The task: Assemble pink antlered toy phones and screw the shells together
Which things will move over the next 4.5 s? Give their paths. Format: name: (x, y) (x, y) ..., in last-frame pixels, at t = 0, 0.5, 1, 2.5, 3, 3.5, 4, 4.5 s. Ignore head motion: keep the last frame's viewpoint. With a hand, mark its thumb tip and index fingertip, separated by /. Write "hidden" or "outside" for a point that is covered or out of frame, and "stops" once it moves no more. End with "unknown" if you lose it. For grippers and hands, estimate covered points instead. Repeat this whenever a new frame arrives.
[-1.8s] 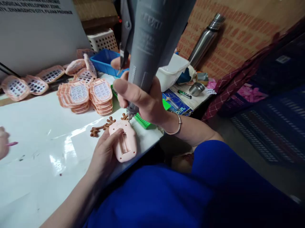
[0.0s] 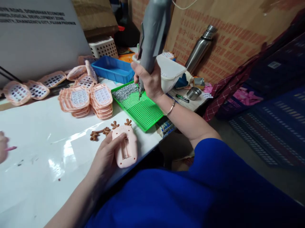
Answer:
gray electric screwdriver: (152, 39) (111, 61) (107, 82) (149, 59) (133, 90) (125, 91) (150, 55) (151, 55)
pink antlered toy phone: (125, 146) (125, 147) (126, 151) (111, 139) (111, 141) (114, 140) (114, 137) (114, 137)
left hand: (128, 133)/(126, 131) (128, 133)/(126, 130) (129, 135)/(126, 132) (120, 139)/(115, 131) (121, 142)/(113, 137) (122, 140)/(116, 131) (121, 139)/(116, 130) (120, 137)/(116, 130)
right hand: (126, 57)/(133, 59) (61, 103)/(106, 111) (79, 131)/(106, 124) (119, 74)/(125, 72) (90, 144)/(123, 134) (100, 128)/(115, 124) (133, 64)/(141, 67) (135, 63)/(141, 66)

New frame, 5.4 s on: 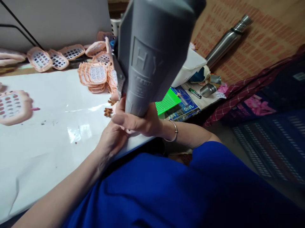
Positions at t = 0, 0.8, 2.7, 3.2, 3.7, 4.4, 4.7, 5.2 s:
gray electric screwdriver: (148, 70) (200, 23) stops
pink antlered toy phone: (123, 119) (110, 131) hidden hidden hidden hidden hidden hidden
green circuit board: hidden hidden hidden hidden outside (112, 122) stops
left hand: (132, 118)/(125, 104) (106, 139)/(105, 131) unknown
right hand: (104, 120)/(117, 117) (121, 118)/(124, 108) (74, 151)/(71, 151) (79, 144)/(77, 145) (54, 145)/(37, 106) (128, 137)/(123, 132) (130, 137)/(129, 133) (129, 133)/(130, 133)

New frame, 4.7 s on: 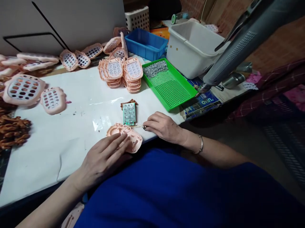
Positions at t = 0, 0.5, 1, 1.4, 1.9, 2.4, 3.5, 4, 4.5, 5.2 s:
pink phone back shell: (125, 137) (123, 140) (123, 140) (123, 140) (123, 140) (123, 140) (99, 138) (102, 130) stops
green circuit board: (129, 113) (130, 115) (102, 118) (89, 153) (78, 142) (83, 158) (91, 109) (109, 107) (115, 108) (117, 121)
small round wired speaker: (145, 127) (143, 125) (129, 121) (121, 128) (106, 121) (107, 129) (107, 128) (110, 129) (113, 129) (113, 129)
left hand: (124, 152)/(132, 144) (125, 117)/(136, 116) (101, 115)/(101, 118) (85, 152)/(82, 144) (76, 142)/(70, 136) (80, 160)/(70, 155) (101, 140)/(91, 141) (110, 125)/(100, 124) (110, 127)/(111, 122) (104, 133)/(109, 136)
right hand: (145, 129)/(144, 125) (144, 124)/(144, 125) (131, 118)/(130, 121) (122, 128)/(123, 129) (106, 121)/(110, 122) (109, 126)/(113, 128) (97, 113)/(106, 112) (107, 112)/(110, 110) (114, 115)/(117, 112) (119, 124)/(116, 121)

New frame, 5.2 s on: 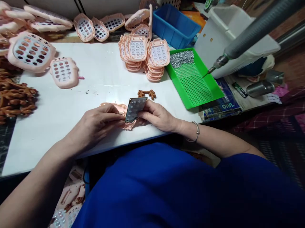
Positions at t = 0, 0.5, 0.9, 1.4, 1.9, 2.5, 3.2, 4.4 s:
pink phone back shell: (119, 115) (117, 115) (115, 116) (117, 117) (118, 116) (120, 116) (119, 116) (118, 122)
green circuit board: (135, 110) (139, 119) (123, 107) (119, 104) (119, 107) (119, 106) (119, 107) (120, 120)
left hand: (120, 120)/(125, 125) (123, 119)/(123, 125) (120, 123)/(125, 123) (118, 125)/(125, 123) (120, 127)/(127, 123) (120, 126)/(128, 122) (120, 126)/(127, 122) (109, 130)/(97, 101)
right hand: (137, 114)/(133, 109) (140, 119)/(135, 120) (130, 110)/(123, 104) (126, 106)/(115, 98) (125, 106)/(113, 97) (124, 104)/(119, 100) (125, 105)/(119, 99) (122, 112)/(121, 111)

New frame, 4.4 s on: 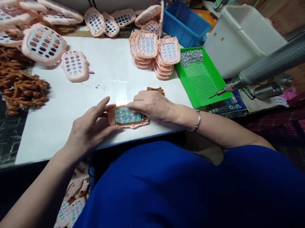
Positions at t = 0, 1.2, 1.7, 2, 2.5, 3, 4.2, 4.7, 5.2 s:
gray electric screwdriver: (274, 63) (274, 63) (274, 63) (274, 63) outside outside (244, 31) (238, 33) outside
pink phone back shell: (129, 117) (133, 119) (135, 119) (137, 118) (165, 112) (168, 111) (170, 111) (171, 111) (165, 113)
green circuit board: (129, 116) (133, 118) (134, 119) (135, 118) (164, 111) (168, 111) (171, 111) (171, 111) (164, 113)
left hand: (118, 125)/(110, 95) (123, 127)/(115, 103) (130, 126)/(140, 121) (126, 130)/(142, 121) (160, 121)/(167, 116) (163, 123)/(169, 117) (172, 117)/(169, 118) (171, 118)/(170, 116) (157, 120)/(170, 115)
right hand: (131, 108)/(129, 107) (135, 108)/(136, 111) (136, 110)/(132, 111) unknown

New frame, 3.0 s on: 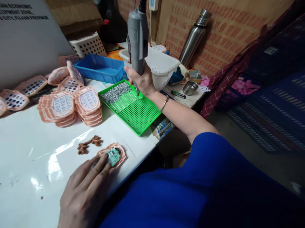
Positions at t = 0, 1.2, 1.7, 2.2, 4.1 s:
gray electric screwdriver: (138, 46) (81, 107) (73, 114) (110, 48) hidden
pink phone back shell: (109, 158) (106, 160) (107, 160) (105, 163) (83, 184)
green circuit board: (109, 158) (107, 159) (107, 159) (103, 165) (85, 180)
left hand: (106, 178)/(110, 166) (109, 168)/(111, 167) (110, 168)/(108, 167) (99, 176)/(109, 165) (67, 192)/(68, 188)
right hand: (122, 62)/(130, 64) (58, 133)/(66, 127) (62, 146)/(77, 131) (88, 77)/(94, 68) unknown

